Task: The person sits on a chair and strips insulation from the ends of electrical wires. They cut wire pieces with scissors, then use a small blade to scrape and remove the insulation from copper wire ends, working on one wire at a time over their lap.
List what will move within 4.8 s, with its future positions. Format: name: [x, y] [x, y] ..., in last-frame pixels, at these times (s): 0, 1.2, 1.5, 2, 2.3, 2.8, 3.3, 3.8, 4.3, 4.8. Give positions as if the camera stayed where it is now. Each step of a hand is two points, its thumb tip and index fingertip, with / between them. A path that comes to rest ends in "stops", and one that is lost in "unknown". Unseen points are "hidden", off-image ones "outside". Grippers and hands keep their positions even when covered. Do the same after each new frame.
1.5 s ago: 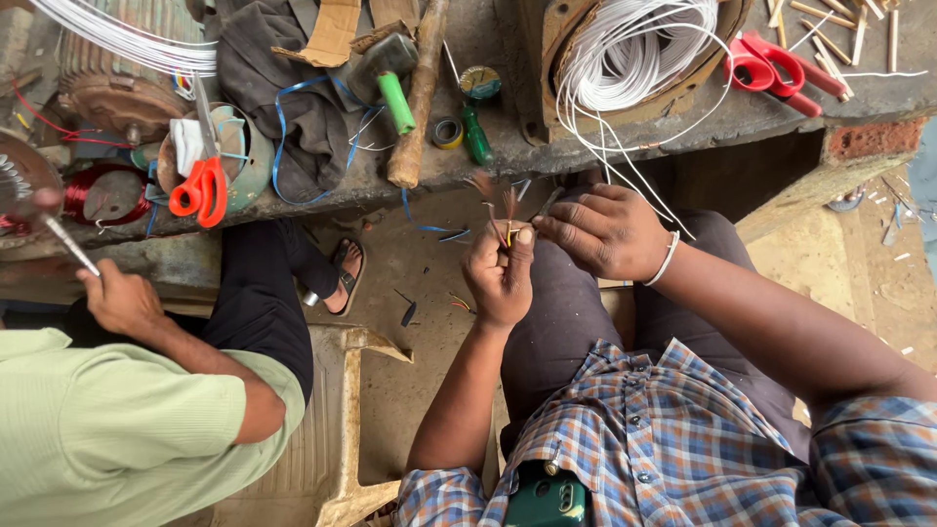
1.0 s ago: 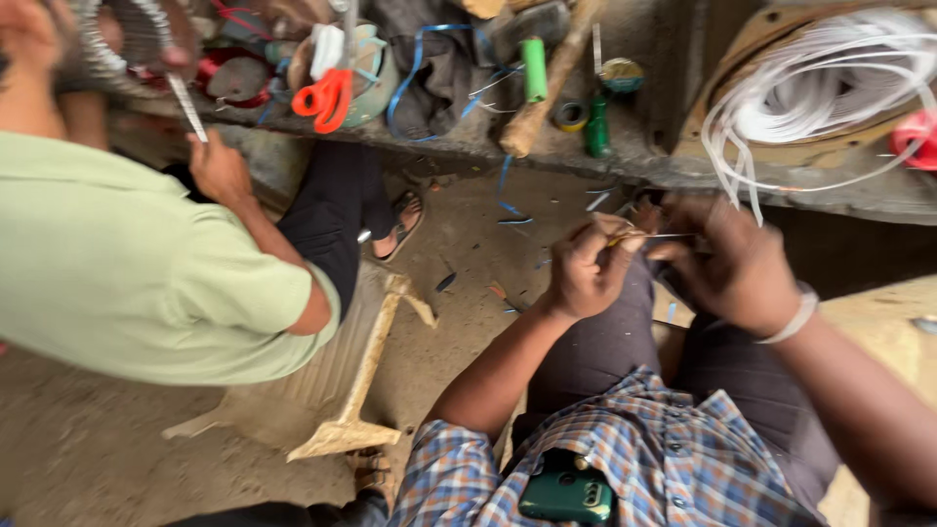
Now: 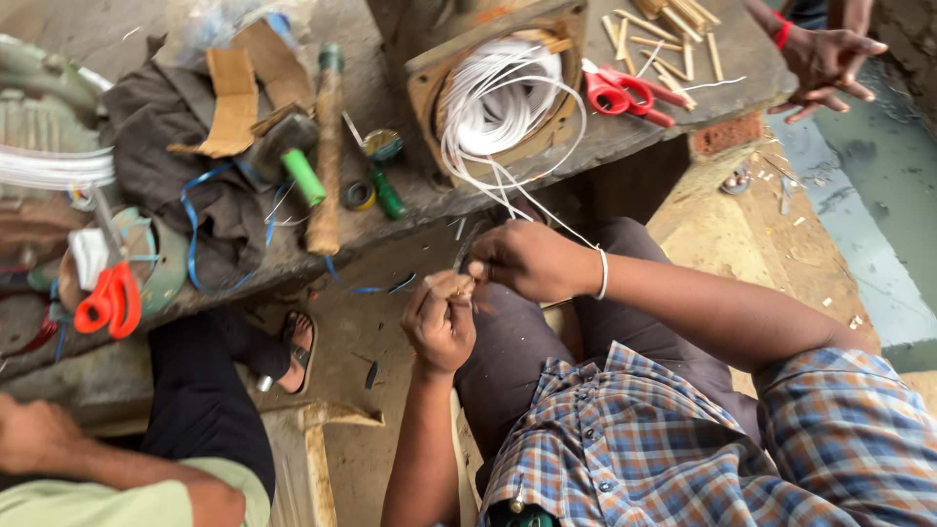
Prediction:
multi-core cable with stripped copper ends: [463, 278] [465, 284] [474, 286] [481, 286] [486, 282] [486, 282] [483, 278] [488, 298] [477, 286] [469, 291]
red-handled pliers: [654, 100] [619, 91] [622, 67] [668, 281] [572, 312] [555, 309] [561, 306] [584, 306] [558, 308] [542, 308]
red-handled scissors: [612, 91] [654, 33] [663, 44] stops
white lead wire: [505, 202] [520, 254] [524, 249] [527, 258] [532, 252] [534, 251] [530, 242] [521, 249] stops
left hand: [463, 280]/[462, 278] [492, 296]/[495, 291] [496, 295]/[491, 293] [507, 297]/[491, 292] [511, 295]/[488, 294] [512, 293]/[493, 294] [510, 289]/[489, 286] [489, 296]/[491, 287] [498, 292]/[492, 288] [492, 286]/[497, 292]
right hand: [475, 276]/[485, 274] [616, 134]/[616, 72] [626, 101]/[628, 33] [663, 291]/[639, 279] [583, 344]/[565, 327] [554, 337]/[538, 293] [576, 346]/[572, 318] [612, 341]/[599, 313] [563, 334]/[551, 297] [543, 332]/[538, 298]

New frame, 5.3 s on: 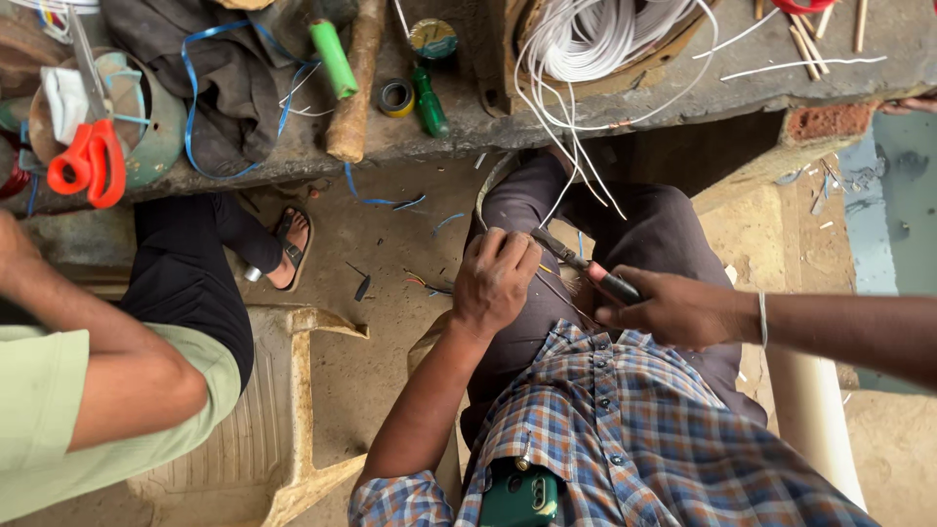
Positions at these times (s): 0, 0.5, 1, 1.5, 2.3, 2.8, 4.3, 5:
multi-core cable with stripped copper ends: [515, 249] [504, 235] [504, 236] [508, 238] [524, 250] [515, 242] [494, 228] [520, 250]
red-handled pliers: [589, 271] [586, 257] [567, 260] [599, 271] [592, 265] [589, 260] [576, 255] [571, 260]
left hand: [528, 259]/[530, 248] [519, 240]/[517, 238] [522, 236]/[526, 251] [530, 243]/[527, 233] [529, 253]/[528, 238] [523, 243]/[520, 234] [512, 231]/[521, 245] [520, 246]/[522, 236]
right hand: [606, 318]/[614, 301] [581, 287]/[579, 236] [559, 284]/[561, 249] [616, 311]/[609, 275] [596, 301]/[592, 251] [591, 297]/[588, 244] [572, 284]/[564, 228] [577, 292]/[576, 253]

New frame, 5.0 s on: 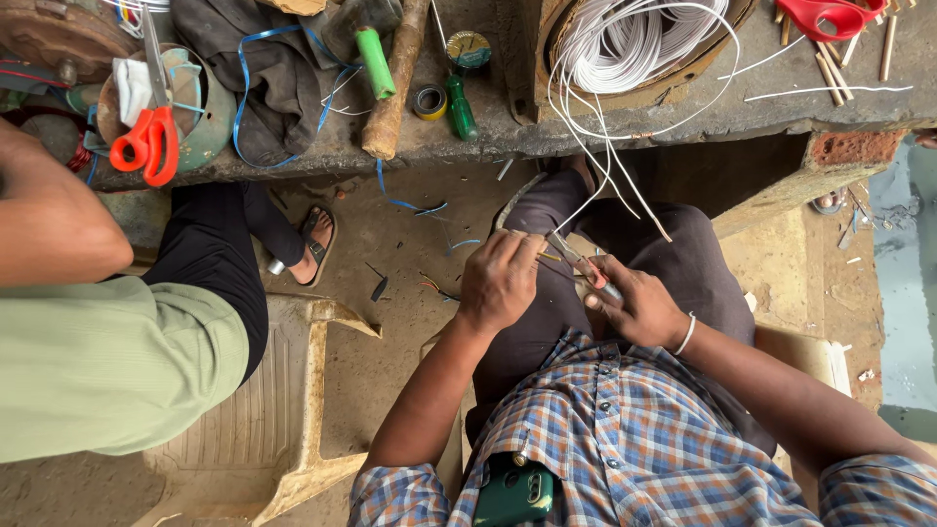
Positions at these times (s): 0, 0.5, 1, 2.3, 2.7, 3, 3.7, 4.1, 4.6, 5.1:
multi-core cable with stripped copper ends: [536, 253] [534, 234] [549, 265] [544, 260] [538, 251] [533, 258] [510, 237] [511, 240] [531, 247] [545, 245]
red-handled pliers: [586, 269] [603, 265] [597, 268] [597, 273] [598, 274] [596, 276] [601, 268] [596, 270] [610, 280] [608, 288]
left hand: [536, 249]/[539, 240] [562, 259]/[553, 261] [552, 258]/[542, 258] [548, 255]/[552, 243] [558, 257]/[546, 253] [553, 258]/[546, 250] [541, 246]/[542, 251] [541, 248]/[537, 252] [551, 253]/[542, 250] [553, 251]/[547, 255]
right hand: [589, 300]/[591, 263] [608, 294]/[603, 261] [602, 297]/[602, 263] [601, 304]/[588, 271] [603, 304]/[594, 271] [599, 307]/[593, 273] [602, 296]/[608, 264] [597, 299]/[592, 263] [615, 315]/[616, 280] [607, 321]/[605, 268]

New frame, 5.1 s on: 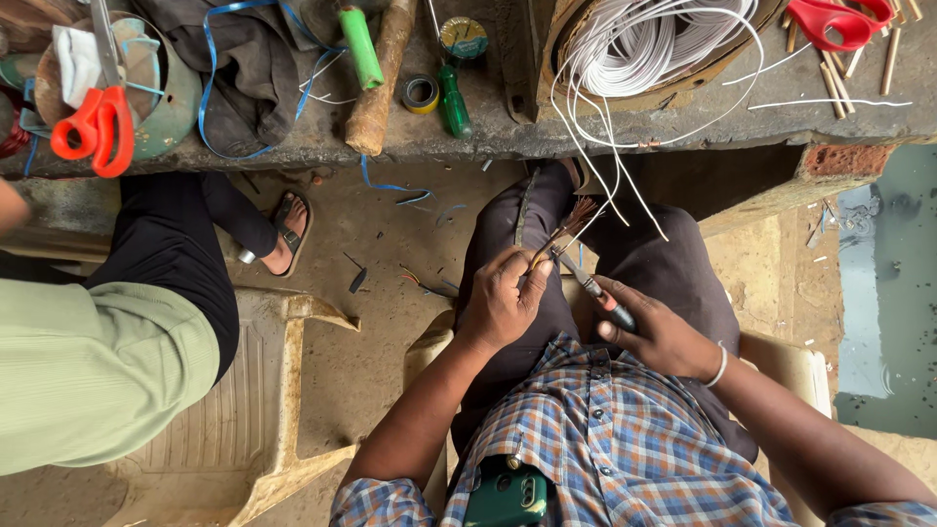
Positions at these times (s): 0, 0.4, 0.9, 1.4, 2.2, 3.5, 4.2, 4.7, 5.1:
multi-core cable with stripped copper ends: [540, 253] [529, 256] [510, 250] [524, 262] [580, 286] [541, 268] [511, 264] [492, 257] [509, 263]
red-handled pliers: [600, 296] [587, 288] [544, 236] [580, 277] [646, 333] [586, 296] [569, 272] [543, 249] [578, 275]
white lead wire: [590, 222] [593, 228] [588, 219] [592, 228] [603, 242] [592, 233] [579, 230] stops
left hand: [548, 261]/[542, 263] [550, 272]/[548, 274] [524, 271]/[534, 283] [547, 281]/[546, 290] [579, 291]/[576, 281] [553, 281]/[549, 280] [530, 281]/[535, 294] [506, 277]/[514, 288] [525, 283]/[528, 286]
right hand: [599, 330]/[597, 274] [584, 316]/[579, 269] [546, 238]/[527, 199] [579, 296]/[571, 244] [643, 378]/[645, 313] [590, 318]/[586, 265] [579, 285]/[565, 235] [549, 227]/[527, 199] [586, 303]/[572, 238]

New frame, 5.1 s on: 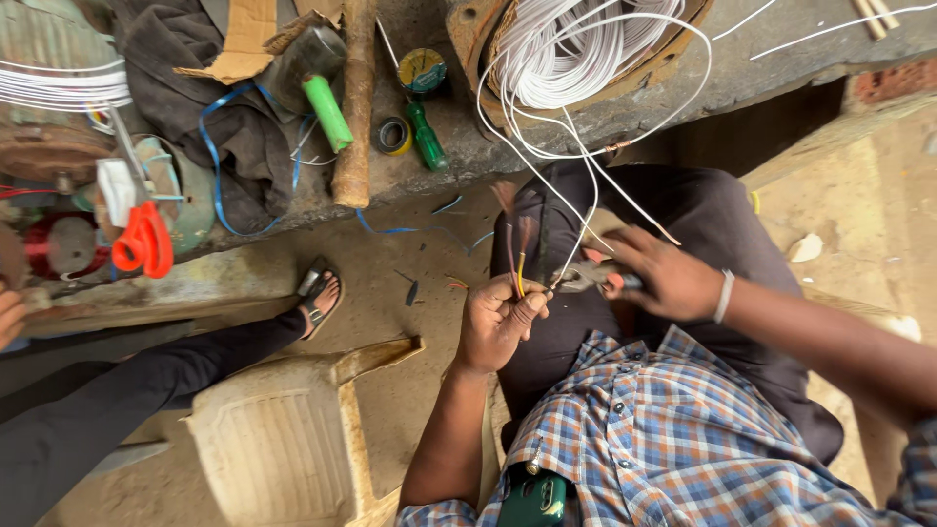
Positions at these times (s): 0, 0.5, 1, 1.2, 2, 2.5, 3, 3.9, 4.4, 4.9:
multi-core cable with stripped copper ends: [518, 278] [520, 275] [503, 277] [519, 278] [567, 285] [547, 275] [549, 275] [538, 270] [538, 281] [513, 252]
red-handled pliers: [594, 277] [588, 277] [584, 271] [619, 297] [645, 317] [765, 378] [768, 401] stops
white lead wire: [581, 231] [585, 225] [566, 234] [575, 233] [597, 230] [595, 230] [595, 222] [593, 229] [570, 223] [549, 182]
white lead wire: [641, 209] [641, 209] [641, 209] [641, 209] [641, 209] [641, 209] [616, 179] [627, 195] [601, 198] [590, 148]
left hand: [536, 297]/[543, 297] [539, 290]/[553, 293] [522, 289]/[524, 286] [545, 284]/[546, 284] [573, 289]/[564, 293] [561, 288]/[549, 284] [563, 282]/[559, 277] [556, 278]/[552, 273] [550, 288]/[550, 280] [535, 262]/[537, 245]
right hand: [615, 299]/[585, 236] [587, 297]/[567, 237] [593, 287]/[577, 235] [627, 325]/[617, 278] [656, 354]/[660, 302] [780, 420]/[792, 367] [608, 247]/[611, 214] [648, 231]/[645, 186] [602, 299]/[582, 289] [573, 226]/[564, 215]

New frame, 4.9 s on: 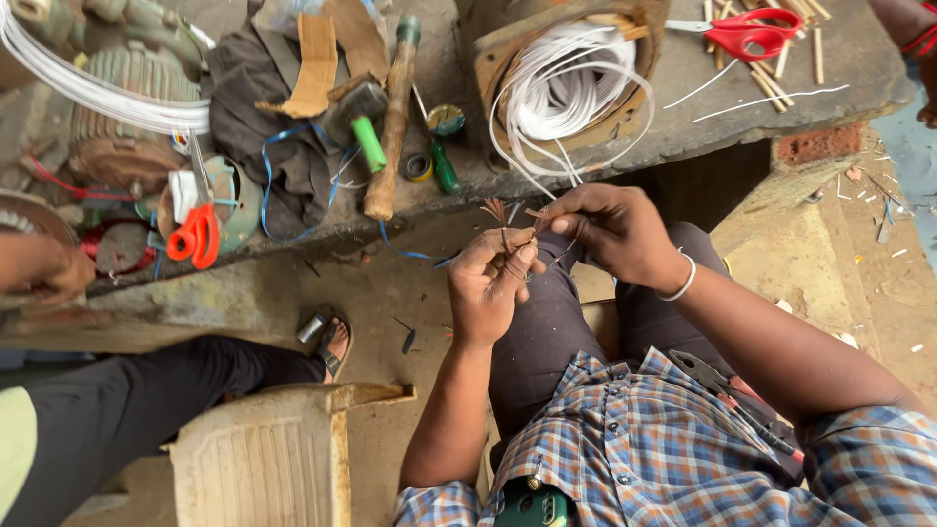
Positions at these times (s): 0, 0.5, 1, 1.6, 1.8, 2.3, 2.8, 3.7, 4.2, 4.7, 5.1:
multi-core cable with stripped copper ends: [509, 243] [518, 226] [520, 226] [508, 249] [523, 233] [521, 238] [534, 242] [532, 254] [524, 251] [541, 262] [527, 274]
white lead wire: [539, 187] [543, 188] [542, 188] [542, 186] [540, 188] [541, 191] [543, 191] [539, 196] [545, 202] [551, 205] [554, 220]
white lead wire: [571, 171] [582, 172] [580, 170] [581, 169] [578, 168] [579, 169] [577, 169] [579, 176] [583, 184] [579, 186] [581, 214]
left hand: [527, 251]/[529, 239] [535, 232]/[538, 228] [535, 232]/[535, 230] [529, 228]/[515, 241] [543, 239]/[545, 229] [540, 237]/[540, 238] [549, 241]/[539, 237] [543, 253]/[539, 243] [538, 248]/[541, 249] [555, 268]/[557, 266] [533, 278]/[532, 275]
right hand: [557, 225]/[551, 218] [561, 237]/[549, 228] [556, 238]/[547, 230] [554, 229]/[552, 231] [557, 226]/[553, 226] [562, 237]/[549, 234] [555, 236]/[554, 238] [569, 263]/[557, 243] [574, 256]/[554, 239] [562, 258]/[559, 262] [567, 286]/[543, 256]

